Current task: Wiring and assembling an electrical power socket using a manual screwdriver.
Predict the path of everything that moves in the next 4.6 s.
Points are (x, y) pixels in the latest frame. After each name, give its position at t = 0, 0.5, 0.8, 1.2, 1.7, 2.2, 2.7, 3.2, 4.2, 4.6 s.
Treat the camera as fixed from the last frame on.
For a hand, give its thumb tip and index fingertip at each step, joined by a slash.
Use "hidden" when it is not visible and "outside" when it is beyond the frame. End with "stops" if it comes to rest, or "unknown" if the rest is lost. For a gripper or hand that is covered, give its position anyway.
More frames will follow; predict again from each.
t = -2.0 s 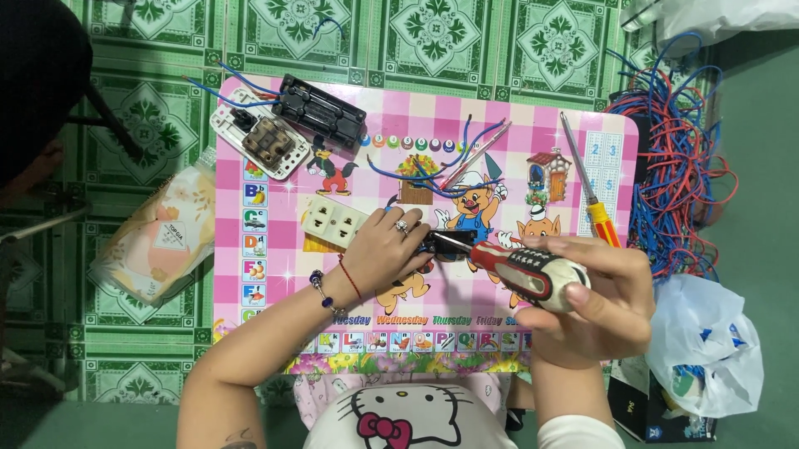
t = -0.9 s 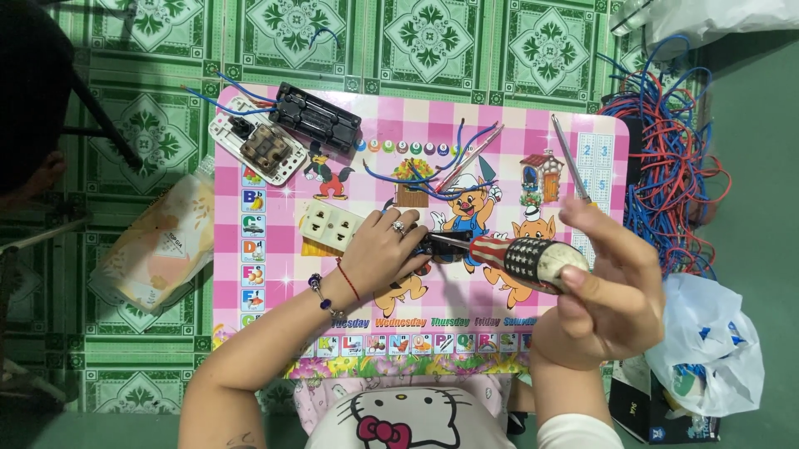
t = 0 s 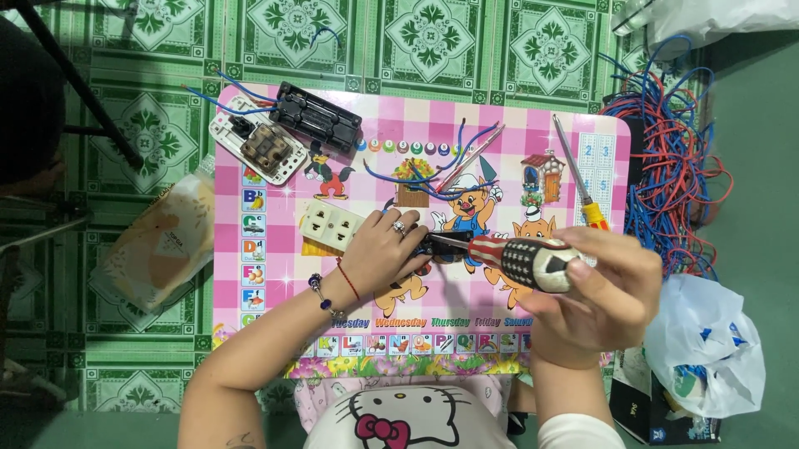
left hand: (426, 253)/(423, 227) (425, 253)/(424, 226) (426, 252)/(425, 224) (410, 242)/(417, 233) (411, 240)/(423, 227) stops
right hand: (526, 303)/(577, 272) (541, 300)/(551, 254) (511, 307)/(554, 247) (512, 272)/(563, 244) (498, 272)/(563, 256) (506, 286)/(568, 263) (513, 288)/(568, 245) (522, 298)/(565, 274) (490, 283)/(572, 255) (494, 274)/(574, 248)

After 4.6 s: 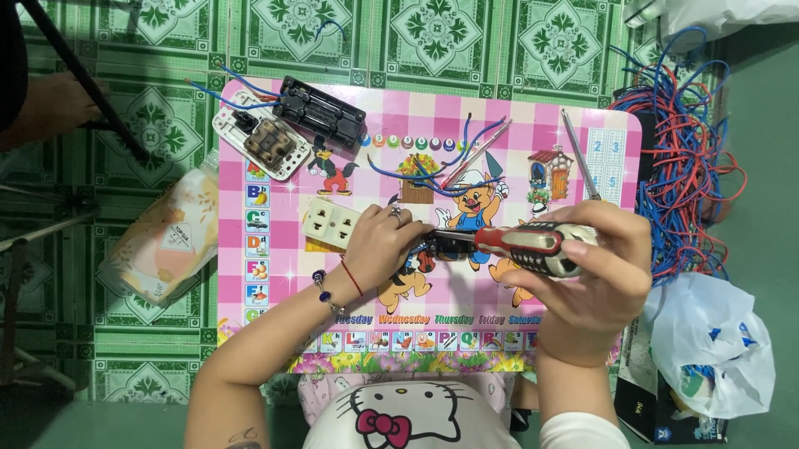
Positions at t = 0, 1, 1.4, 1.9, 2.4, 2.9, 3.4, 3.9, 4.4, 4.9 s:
screwdriver with American flag handle: (524, 244) (522, 251) (516, 258) (525, 252) (527, 257) (515, 269) (542, 263) (541, 270) (535, 261) (597, 263)
right hand: (499, 274)/(582, 249) (503, 284)/(569, 262) (521, 298)/(569, 264) (533, 307)/(600, 257) (516, 292)/(599, 275) (503, 296)/(547, 265) (521, 286)/(592, 273) (525, 282)/(590, 260) (518, 276)/(573, 257) (619, 263)/(687, 260)

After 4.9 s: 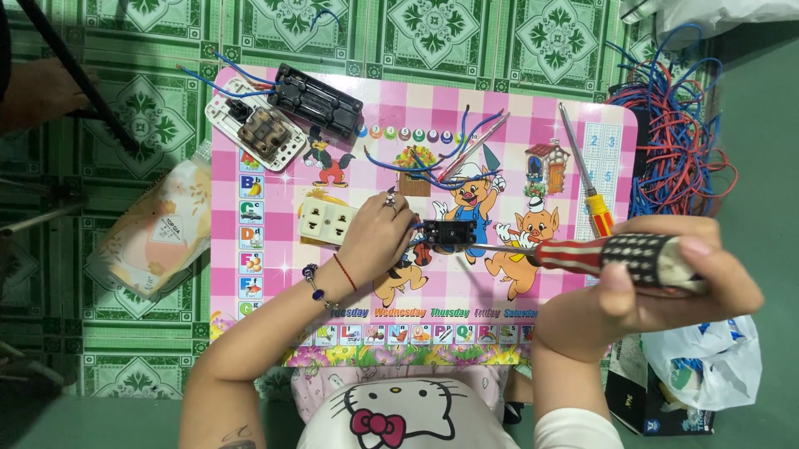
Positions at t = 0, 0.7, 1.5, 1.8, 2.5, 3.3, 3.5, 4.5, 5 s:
screwdriver with American flag handle: (599, 257) (561, 221) (592, 237) (595, 255) (525, 246) (530, 245) (529, 262) (526, 247) (524, 250)
left hand: (413, 227)/(412, 218) (411, 225)/(412, 222) (416, 229)/(421, 215) (427, 237)/(428, 214) stops
right hand: (621, 257)/(690, 254) (571, 209)/(624, 198) (617, 235)/(678, 240) (635, 257)/(704, 255) (500, 264)/(557, 244) (512, 275)/(546, 251) (518, 262)/(541, 275) (505, 274)/(543, 257) (517, 290)/(560, 263)

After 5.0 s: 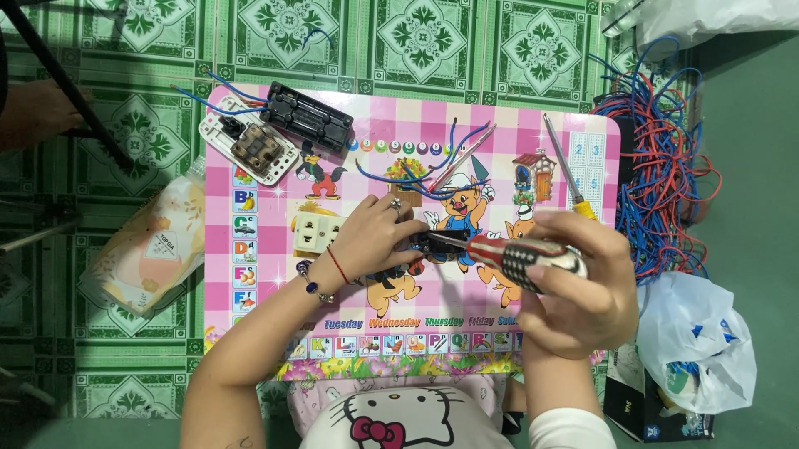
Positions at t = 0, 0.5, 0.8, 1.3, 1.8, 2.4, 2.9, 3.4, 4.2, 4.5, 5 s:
screwdriver with American flag handle: (512, 258) (521, 256) (520, 255) (525, 250) (524, 251) (544, 264) (628, 274) (518, 275) (514, 272) stops
left hand: (421, 251)/(422, 225) (415, 254)/(423, 221) (414, 253)/(411, 227) (408, 252)/(398, 245) (401, 251)/(390, 246) (398, 255)/(386, 250) (398, 244)/(402, 237) (400, 240)/(403, 236) (409, 235)/(421, 226) (412, 233)/(416, 233) (411, 248)/(408, 237)
right hand: (507, 297)/(546, 269) (505, 268)/(550, 271) (510, 276)/(546, 268) (515, 272)/(544, 253) (514, 276)/(540, 256) (548, 274)/(602, 278) (597, 261)/(634, 247) (461, 256)/(451, 231) (460, 256)/(452, 239) stops

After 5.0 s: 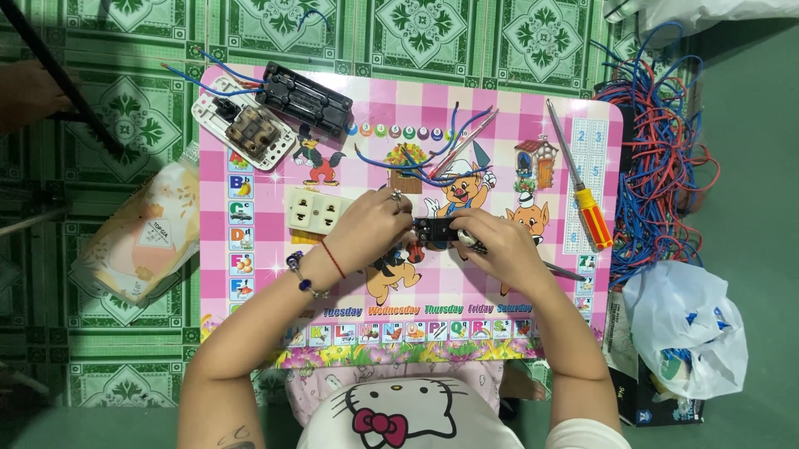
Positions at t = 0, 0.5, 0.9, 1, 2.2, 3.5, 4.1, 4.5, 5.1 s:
screwdriver with American flag handle: (516, 254) (515, 255) (515, 255) (514, 255) (516, 254) (533, 254) (597, 257) (521, 221) (506, 226)
left hand: (411, 236)/(408, 224) (403, 235)/(400, 230) (404, 234)/(403, 231) (407, 234)/(405, 232) (399, 238)/(404, 217) (407, 229)/(408, 225) (405, 227)/(404, 223) (406, 228)/(404, 224) (420, 245)/(418, 210)
right hand: (460, 240)/(454, 227) (459, 239)/(453, 227) (459, 240)/(454, 226) (458, 240)/(454, 228) (457, 238)/(452, 227) (485, 237)/(492, 227) (641, 238)/(696, 248) (516, 195)/(570, 196) (501, 235)/(540, 219)

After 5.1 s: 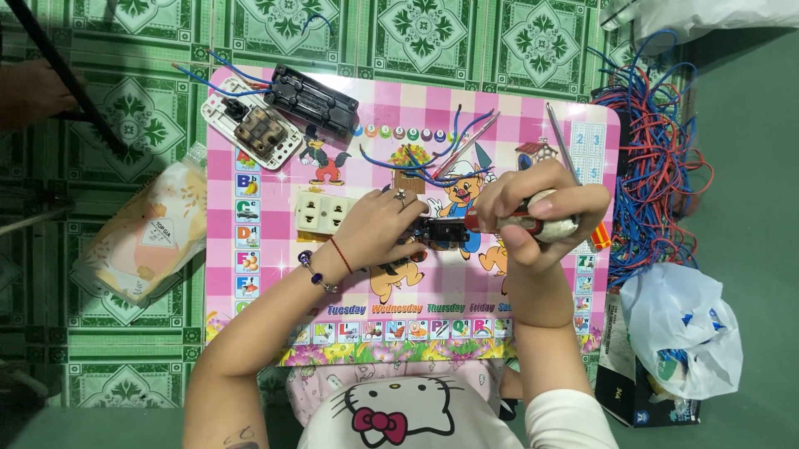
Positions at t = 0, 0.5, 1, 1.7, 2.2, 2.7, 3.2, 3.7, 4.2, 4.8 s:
screwdriver with American flag handle: (512, 220) (499, 227) (496, 224) (513, 228) (509, 229) (510, 241) (513, 233) (518, 236) (512, 242) (507, 227)
left hand: (422, 245)/(420, 210) (420, 242)/(416, 216) (421, 239)/(415, 215) (407, 218)/(403, 217) (406, 220)/(409, 217) (406, 223)/(422, 212) stops
right hand: (506, 229)/(544, 212) (491, 255)/(525, 224) (478, 243)/(536, 201) (508, 262)/(570, 230) (527, 260)/(571, 230) (524, 286)/(568, 255) (504, 272)/(567, 241) (511, 263)/(595, 238) (555, 286)/(531, 236) (523, 262)/(584, 236)

